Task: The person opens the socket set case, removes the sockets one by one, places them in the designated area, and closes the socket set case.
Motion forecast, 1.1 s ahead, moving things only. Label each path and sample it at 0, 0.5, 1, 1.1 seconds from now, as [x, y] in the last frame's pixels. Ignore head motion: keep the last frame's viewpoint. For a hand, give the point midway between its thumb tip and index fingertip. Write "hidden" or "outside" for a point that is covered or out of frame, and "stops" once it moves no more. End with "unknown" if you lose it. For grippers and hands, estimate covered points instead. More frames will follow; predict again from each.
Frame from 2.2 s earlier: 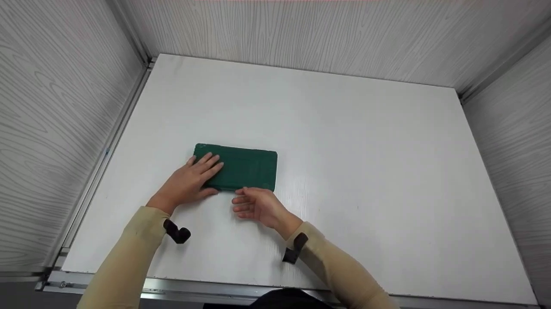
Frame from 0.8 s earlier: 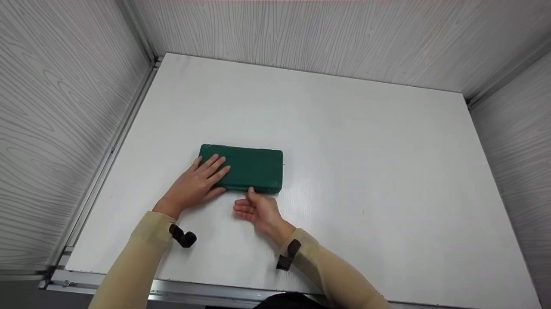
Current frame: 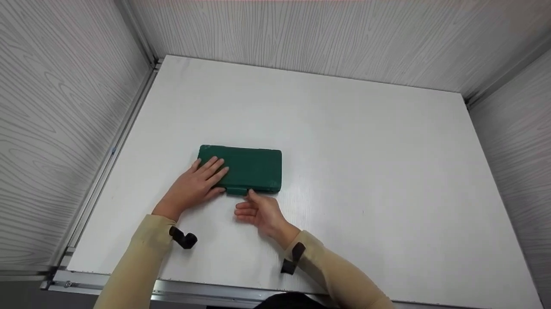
right hand: [242, 190] [260, 187] [272, 181] [272, 180]

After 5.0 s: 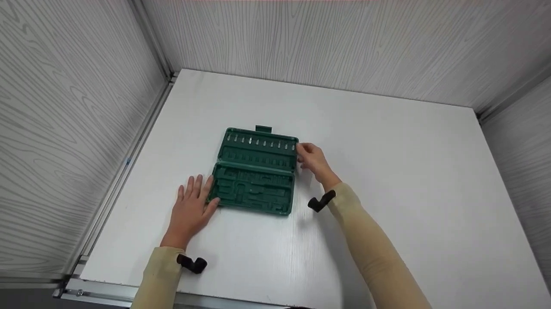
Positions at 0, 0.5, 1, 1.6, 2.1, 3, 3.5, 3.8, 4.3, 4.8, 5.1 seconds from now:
small metal bit socket: [293, 148] [294, 146] [294, 146] [295, 145] [295, 144] [301, 140] [317, 151] [325, 162] [325, 175] stops
right hand: [293, 141] [290, 141] [289, 141] [289, 142] [290, 143] [296, 137] [312, 150] [320, 161] [321, 173] [322, 171] [321, 164]

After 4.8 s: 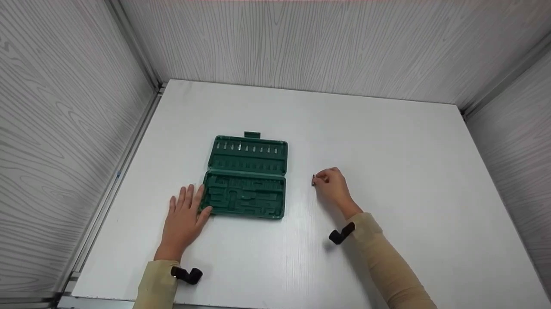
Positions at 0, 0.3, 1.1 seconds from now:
right hand: [312, 174] [310, 167] [277, 145]

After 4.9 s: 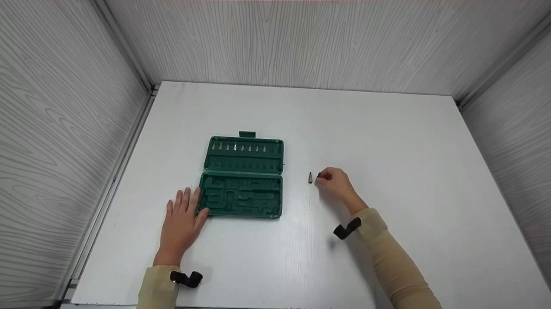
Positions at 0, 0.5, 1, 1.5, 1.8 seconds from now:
right hand: [314, 175] [315, 173] [308, 165] [281, 151] [266, 144]

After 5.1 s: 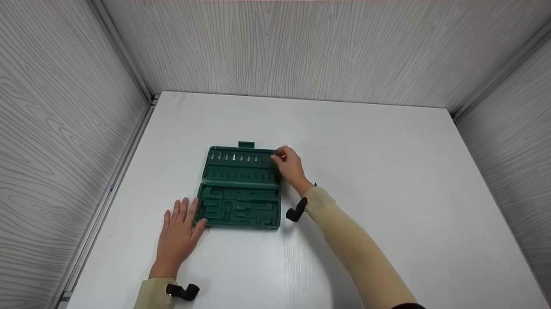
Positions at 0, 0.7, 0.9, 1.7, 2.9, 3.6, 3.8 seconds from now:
small metal bit socket: [275, 154] [311, 171] [320, 177] [324, 188] hidden [322, 186] [322, 186]
right hand: [270, 151] [305, 168] [314, 175] [319, 186] [305, 171] [268, 154] [260, 152]

